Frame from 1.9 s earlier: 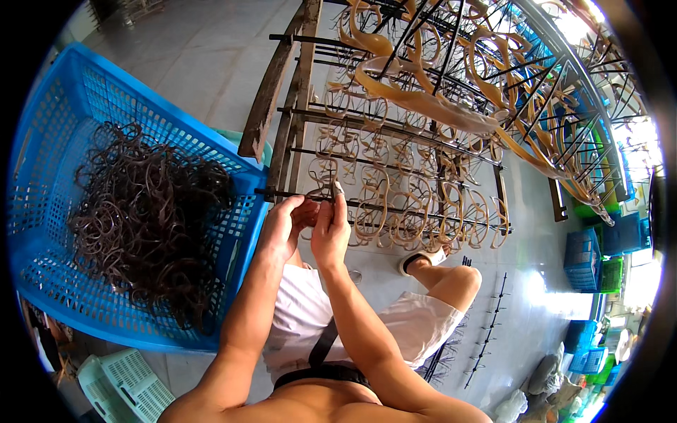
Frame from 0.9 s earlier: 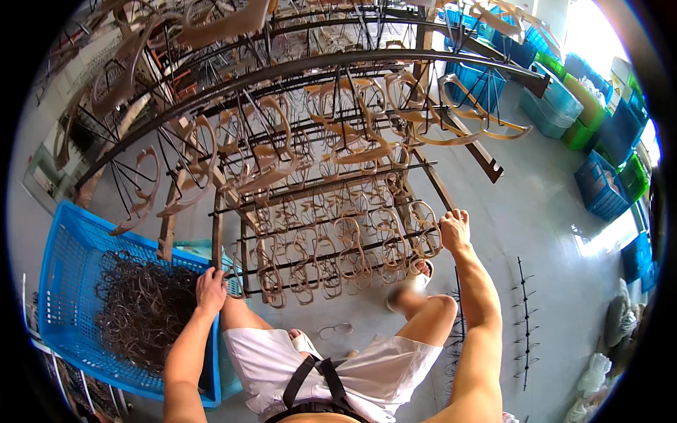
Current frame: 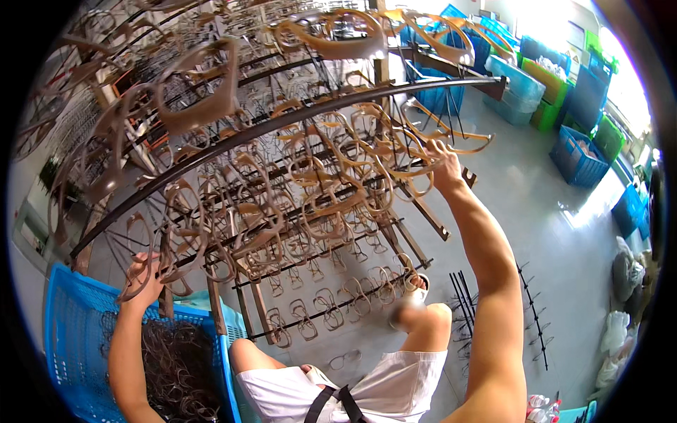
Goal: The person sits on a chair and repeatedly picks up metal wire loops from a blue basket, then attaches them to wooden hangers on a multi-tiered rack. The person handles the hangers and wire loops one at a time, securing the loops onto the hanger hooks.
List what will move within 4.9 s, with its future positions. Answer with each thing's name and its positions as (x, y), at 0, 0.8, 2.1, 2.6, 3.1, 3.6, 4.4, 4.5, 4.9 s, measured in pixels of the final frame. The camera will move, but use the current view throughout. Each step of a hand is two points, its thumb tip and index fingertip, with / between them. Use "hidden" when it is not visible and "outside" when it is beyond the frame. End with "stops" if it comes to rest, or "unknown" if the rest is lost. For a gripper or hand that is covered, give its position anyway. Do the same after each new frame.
black pronged rod loaded with eyeglass frames: (305, 206) (280, 209) stops
black pronged hanger rod: hidden (466, 343) (466, 341) (500, 326) (365, 291) (326, 288) (340, 280) stops
left hand: (164, 274)/(158, 268) (132, 256)/(129, 256) (148, 270)/(137, 264) (383, 297)/(402, 303) (247, 309)/(253, 313) (214, 334)/(219, 340) (182, 335)/(185, 335) (184, 347)/(189, 343) (199, 378)/(201, 376)
right hand: (431, 159)/(427, 155) (488, 404)/(489, 405) (479, 418)/outside unknown

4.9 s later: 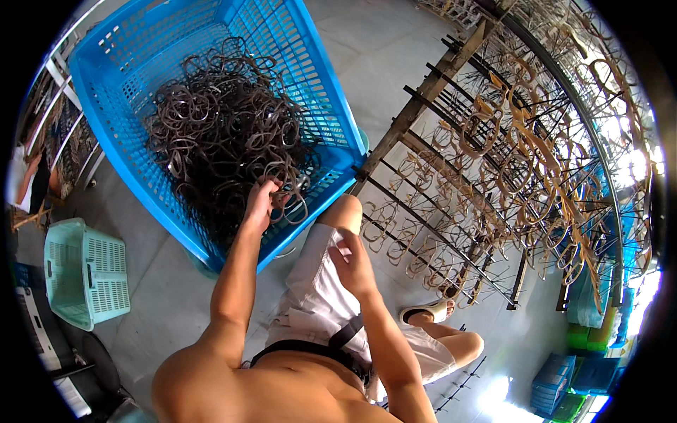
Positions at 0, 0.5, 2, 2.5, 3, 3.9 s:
black pronged hanger rod: (439, 238) (439, 238) (439, 238) (439, 238) (448, 260) (483, 263)
brown eyeglass frame: (288, 201) (317, 183) (511, 295) (510, 295) (510, 291) (523, 298)
brown eyeglass frame: hidden hidden hidden (303, 184) (376, 207) (495, 283)
left hand: (273, 182)/(276, 181) (265, 179)/(269, 190) (268, 175)/(252, 178) (311, 153)/(317, 156) (387, 183)/(389, 187) (403, 239)/(403, 242)
right hand: (331, 250)/(341, 227) (342, 200)/(335, 196) (517, 307)/(517, 302) (518, 307)/(516, 301) (515, 302)/(514, 298) (483, 285)/(493, 279)

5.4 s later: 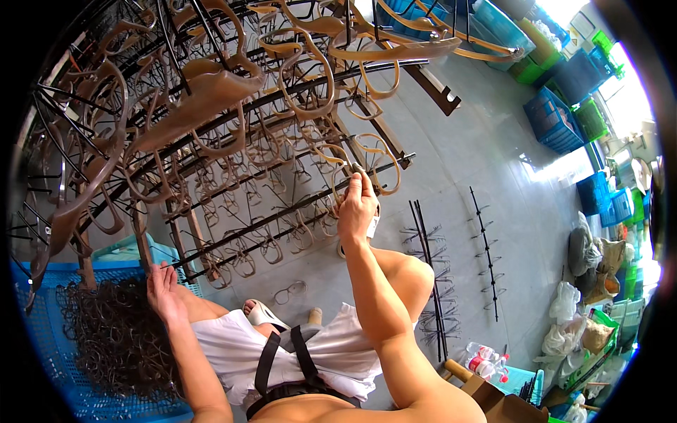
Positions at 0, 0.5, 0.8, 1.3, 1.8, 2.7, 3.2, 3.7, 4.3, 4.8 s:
black pronged hanger rod: (291, 208) (292, 206) (290, 210) (283, 211) (284, 207) (276, 210) (276, 210) (276, 210) (288, 211) (288, 212)
brown eyeglass frame: hidden hidden hidden hidden hidden (136, 332) (141, 321) (312, 180) (302, 186) (297, 191)
brown eyeglass frame: hidden hidden hidden hidden hidden (156, 352) (159, 345) (149, 325) (157, 274) (163, 274)
left hand: (152, 268)/(157, 266) (154, 267)/(158, 264) (156, 269)/(161, 267) (160, 267)/(166, 265) (152, 282)/(157, 280) (137, 339)/(133, 337) (153, 339)/(141, 327) (144, 321)/(145, 313) (154, 269)/(159, 265) (156, 271)/(161, 267)
right hand: (358, 175)/(351, 171) (359, 180)/(353, 174) (348, 185)/(341, 180) (349, 184)/(347, 177) (358, 177)/(352, 172) (158, 340)/(158, 328) (165, 324)/(168, 323) (323, 199)/(320, 191) (314, 196)/(313, 188) (309, 203)/(310, 190)

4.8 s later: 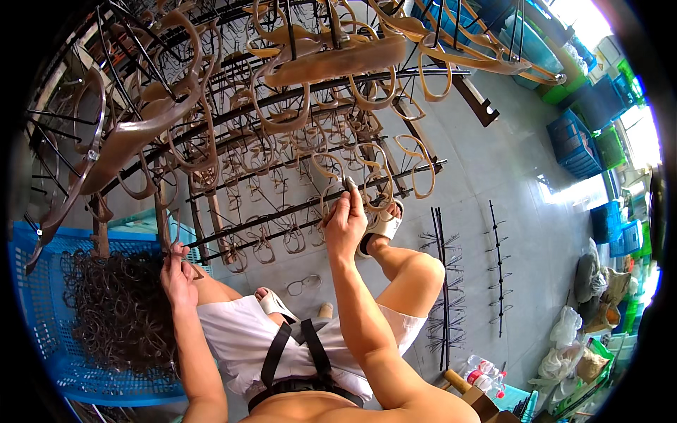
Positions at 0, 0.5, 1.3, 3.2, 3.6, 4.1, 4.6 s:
black pronged hanger rod: (312, 204) (311, 203) (305, 203) (294, 209) (291, 208) (271, 214) (271, 214)
brown eyeglass frame: (180, 252) (182, 250) (182, 256) (277, 207) (285, 203) hidden hidden
left hand: (174, 248)/(179, 245) (177, 251)/(184, 246) (177, 252)/(184, 247) (188, 247)/(193, 246) (189, 248)/(194, 246) (184, 301)/(175, 300) (154, 309)/(151, 305)
right hand: (343, 195)/(344, 184) (335, 200)/(337, 190) (342, 197)/(343, 185) (284, 216)/(285, 208) (294, 211)/(293, 209) (276, 263)/(277, 251) (182, 302)/(177, 276)

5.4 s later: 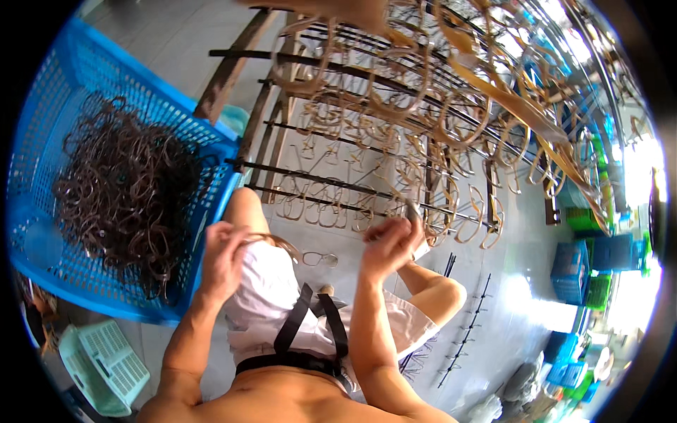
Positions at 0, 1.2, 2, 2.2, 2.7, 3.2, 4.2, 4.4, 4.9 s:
black pronged hanger rod: (368, 191) (372, 194) (365, 192) (365, 192) (365, 192) (365, 192) (358, 188) stops
brown eyeglass frame: (394, 217) (351, 176) (361, 184) (361, 184) (361, 184) (361, 184) (361, 184) hidden hidden
brown eyeglass frame: (270, 245) (281, 204) (277, 246) (272, 237) (279, 238) (322, 176) (310, 167) hidden hidden
left hand: (242, 245)/(246, 230) (279, 184)/(284, 176) (249, 201)/(259, 206) (243, 187)/(258, 192) (242, 202)/(260, 198) (291, 181)/(297, 178) (288, 179)/(297, 181) (285, 178)/(285, 181) (200, 186)/(203, 190)
right hand: (404, 222)/(405, 211) (355, 195)/(351, 189) (322, 232)/(339, 211) (293, 245)/(289, 237) (322, 240)/(349, 214) (325, 193)/(335, 181) (310, 187)/(318, 173) (323, 194)/(334, 178) (261, 231)/(270, 215)

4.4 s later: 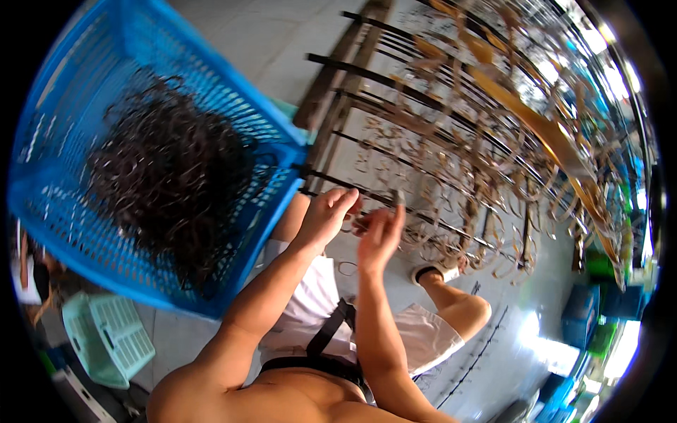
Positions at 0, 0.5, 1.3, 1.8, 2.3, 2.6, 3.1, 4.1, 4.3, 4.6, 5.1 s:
brown eyeglass frame: hidden (258, 180) (443, 286) (544, 304) (512, 250) (514, 253) (513, 248) (508, 245) (509, 245) (512, 250) (530, 267)
brown eyeglass frame: hidden hidden hidden hidden hidden (251, 187) (329, 209) (342, 218) (340, 219) (345, 226) (423, 301)
black pronged hanger rod: hidden hidden (419, 216) (419, 216) (419, 216) (419, 216) (419, 216) (438, 222) (440, 222) (452, 228) (467, 239)
left hand: (350, 192)/(348, 194) (257, 185)/(258, 189) (316, 188)/(314, 179) (255, 159)/(250, 157) (214, 149)/(204, 131) (243, 180)/(233, 146) (328, 210)/(329, 176) (340, 207)/(345, 179) (339, 207)/(344, 179) (340, 218)/(340, 190) (410, 316)/(416, 301)
right hand: (384, 213)/(395, 199) (319, 241)/(328, 226) (479, 298)/(472, 289) (540, 310)/(539, 305) (519, 263)/(518, 256) (522, 264)/(520, 257) (517, 261)/(516, 252) (509, 258)/(513, 251) (510, 258)/(513, 250) (515, 264)/(517, 260) (432, 307)/(428, 294)

